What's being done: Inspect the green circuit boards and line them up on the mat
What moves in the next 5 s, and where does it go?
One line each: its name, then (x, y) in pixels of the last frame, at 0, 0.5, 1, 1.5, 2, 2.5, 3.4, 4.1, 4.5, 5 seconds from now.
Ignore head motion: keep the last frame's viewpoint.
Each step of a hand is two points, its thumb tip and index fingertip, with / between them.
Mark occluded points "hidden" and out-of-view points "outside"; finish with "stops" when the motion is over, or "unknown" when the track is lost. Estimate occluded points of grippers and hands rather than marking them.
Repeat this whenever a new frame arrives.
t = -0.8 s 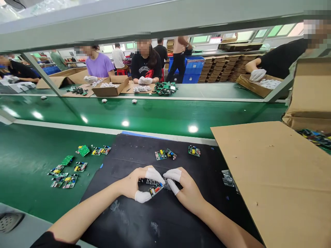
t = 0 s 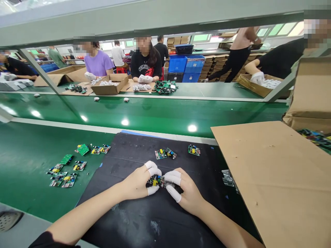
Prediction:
green circuit board: (157, 181) (160, 190) (162, 194) (162, 187) (105, 151) (102, 154) stops
green circuit board: (160, 154) (160, 154) (160, 154) (160, 154) (160, 154) (160, 154) (159, 180) (164, 188) (163, 188) (166, 185)
left hand: (155, 184)/(161, 176) (163, 190)/(167, 178) (164, 195)/(169, 184) (163, 188)/(165, 178) (103, 143)/(95, 144) (152, 163)/(156, 148) (159, 183)/(157, 177) (162, 190)/(163, 183) (161, 186)/(162, 182) (157, 182)/(161, 181)
right hand: (169, 183)/(163, 180) (166, 185)/(163, 181) (168, 189)/(164, 185) (172, 186)/(163, 176) (175, 186)/(162, 171) (174, 185)/(162, 173) (169, 184)/(163, 178) (167, 186)/(164, 184) (169, 186)/(163, 183) (168, 187)/(169, 174)

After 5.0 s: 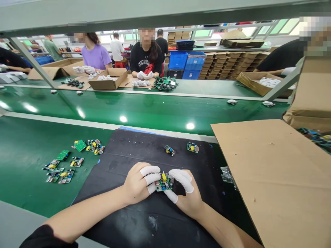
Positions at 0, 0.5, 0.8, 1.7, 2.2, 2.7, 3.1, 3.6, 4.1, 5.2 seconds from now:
green circuit board: (164, 182) (162, 179) (163, 183) (164, 183) (164, 182) (155, 186) (115, 133) (99, 138) (83, 143) (83, 143)
green circuit board: (170, 150) (170, 150) (170, 150) (170, 150) (170, 150) (170, 150) (170, 150) (170, 150) (170, 150) (173, 163)
left hand: (155, 179)/(160, 177) (154, 178)/(158, 179) (156, 185)/(159, 182) (160, 186)/(157, 183) (158, 182)/(157, 183) (142, 188)/(146, 190) (112, 138)/(113, 135) (83, 139)/(83, 139) (142, 165)/(150, 167) (154, 170)/(161, 167)
right hand: (167, 183)/(168, 171) (166, 184)/(164, 171) (167, 183)/(165, 180) (165, 184)/(162, 178) (168, 179)/(166, 172) (166, 176)/(164, 180) (169, 175)/(164, 177) (169, 173)/(165, 178) (174, 166)/(172, 156) (173, 167)/(169, 159)

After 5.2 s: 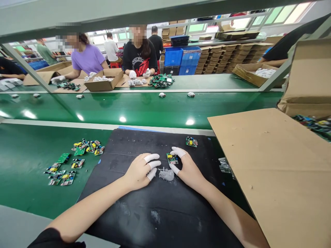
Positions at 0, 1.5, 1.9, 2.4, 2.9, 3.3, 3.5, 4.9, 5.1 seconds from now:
green circuit board: (173, 158) (167, 200) (165, 195) (162, 189) (161, 184) (145, 157) (106, 138) (104, 143) (104, 143)
green circuit board: (191, 142) (191, 142) (191, 142) (191, 142) (191, 142) (191, 142) (191, 142) (170, 163) (165, 175)
left hand: (154, 166)/(160, 163) (160, 197)/(163, 188) (164, 198)/(165, 185) (158, 185)/(160, 178) (156, 178)/(156, 173) (135, 156)/(139, 154) (106, 138)/(104, 138) (157, 169)/(160, 161) (160, 177)/(163, 172)
right hand: (173, 162)/(169, 154) (168, 203)/(162, 190) (166, 196)/(164, 190) (162, 192)/(163, 174) (163, 190)/(164, 176) (164, 182)/(161, 164) (168, 173)/(163, 162) (172, 164)/(173, 157) (166, 176)/(165, 167)

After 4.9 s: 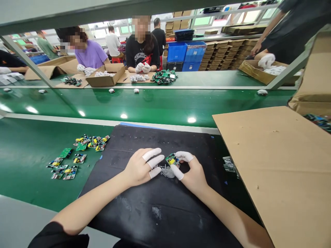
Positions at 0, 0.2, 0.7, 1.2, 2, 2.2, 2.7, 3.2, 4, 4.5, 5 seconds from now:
green circuit board: (173, 161) (168, 173) (165, 176) (166, 175) (155, 166) (155, 166) (159, 166) (160, 167) stops
left hand: (160, 166)/(162, 158) (162, 174)/(165, 169) (162, 176)/(163, 169) (164, 178)/(165, 169) (156, 167)/(153, 167) (158, 167)/(158, 164) (158, 169)/(159, 165) (159, 168)/(162, 163) (163, 176)/(164, 169) (163, 170)/(163, 161) (163, 172)/(162, 156)
right hand: (175, 162)/(175, 154) (168, 174)/(167, 164) (170, 176)/(166, 174) (168, 178)/(165, 175) (167, 173)/(164, 165) (166, 173)/(163, 168) (166, 172)/(165, 173) (168, 171)/(166, 167) (168, 173)/(166, 171) (168, 168)/(166, 168) (166, 168)/(163, 169)

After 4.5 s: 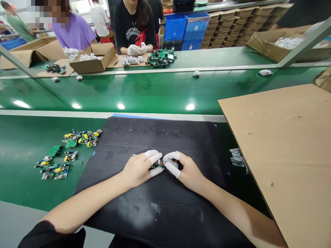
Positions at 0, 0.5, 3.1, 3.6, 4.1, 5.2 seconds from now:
green circuit board: (158, 164) (158, 164) hidden hidden (160, 157) (156, 156)
gray putty lump: (171, 164) (171, 166) hidden hidden hidden (181, 158)
left hand: (161, 165)/(160, 155) (162, 166)/(159, 149) (158, 165)/(164, 149) (158, 163)/(164, 148) (160, 165)/(162, 148) (154, 162)/(156, 150)

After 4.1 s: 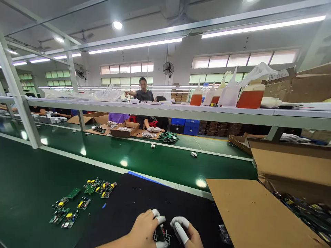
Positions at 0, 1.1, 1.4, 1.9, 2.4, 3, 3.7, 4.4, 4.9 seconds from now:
green circuit board: (162, 231) (158, 225) (156, 226) (156, 225) (158, 221) (161, 231) (163, 241) (162, 241) outside
gray putty lump: hidden (181, 230) (180, 237) (182, 241) (181, 244) (172, 240) (173, 243) (172, 244) outside
left hand: (161, 245)/(164, 219) (156, 234)/(160, 216) (155, 233)/(159, 213) (153, 237)/(157, 219) (158, 229)/(161, 209) (161, 237)/(165, 217) (164, 244)/(167, 226) (163, 246)/(166, 226) outside/(169, 234)
right hand: (176, 219)/(171, 219) (176, 230)/(172, 220) (179, 241)/(178, 231) (182, 241)/(179, 238) (182, 246)/(179, 240) (167, 232)/(166, 237) (164, 236)/(166, 244) (164, 237)/(166, 242) (162, 247)/(162, 246)

